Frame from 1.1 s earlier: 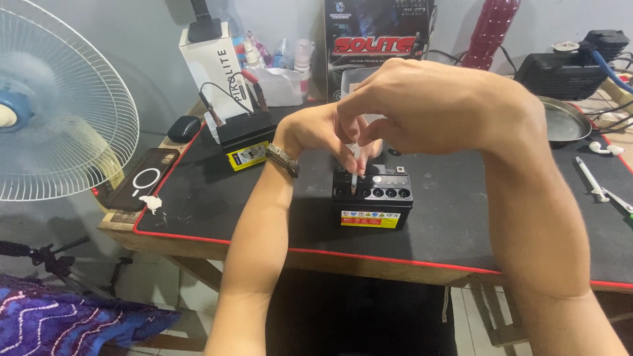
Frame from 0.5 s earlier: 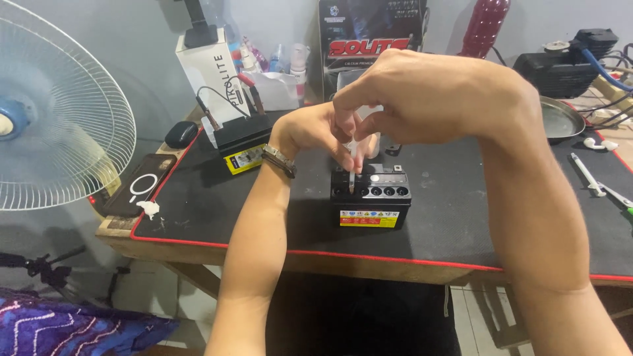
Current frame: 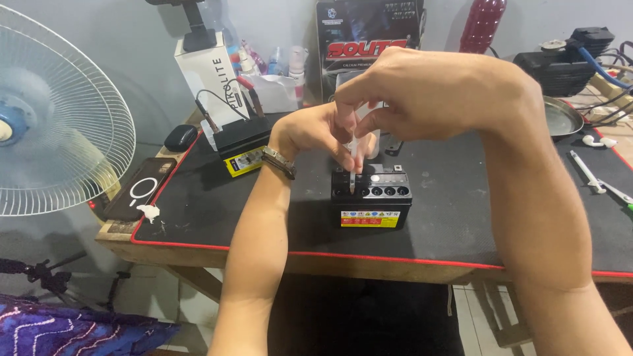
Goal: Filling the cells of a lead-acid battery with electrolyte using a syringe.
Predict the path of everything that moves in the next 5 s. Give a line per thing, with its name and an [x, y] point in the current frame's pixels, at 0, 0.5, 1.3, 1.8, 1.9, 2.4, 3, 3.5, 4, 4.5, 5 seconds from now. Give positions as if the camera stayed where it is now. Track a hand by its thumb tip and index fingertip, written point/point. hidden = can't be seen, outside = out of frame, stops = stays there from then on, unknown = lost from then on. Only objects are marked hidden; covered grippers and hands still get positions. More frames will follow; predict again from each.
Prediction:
thin clear plastic syringe: [354, 161] [354, 159] [353, 156] [353, 156] [352, 155] [352, 154] [352, 153] stops
right hand: [363, 121]/[356, 136] [360, 117]/[361, 128] [362, 115]/[358, 124] [362, 113]/[358, 123] [362, 113]/[358, 123] [362, 113]/[357, 122] [360, 110]/[359, 118] [362, 109]/[361, 118] [362, 108]/[361, 114] [366, 104]/[357, 109] [364, 106]/[360, 106]

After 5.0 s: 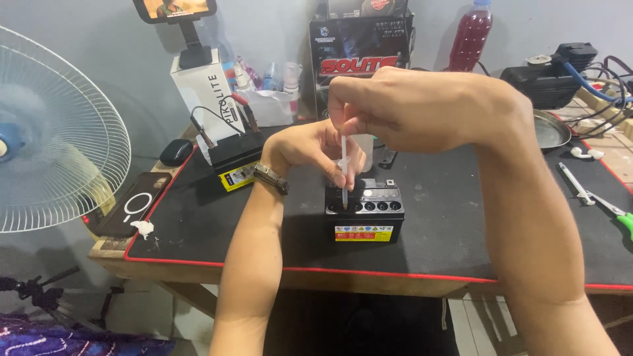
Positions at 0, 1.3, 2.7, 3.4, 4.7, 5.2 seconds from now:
right hand: [355, 125]/[352, 124] [355, 119]/[356, 124] [350, 117]/[351, 115] [346, 114]/[347, 112] [355, 98]/[352, 104] [348, 98]/[351, 104]

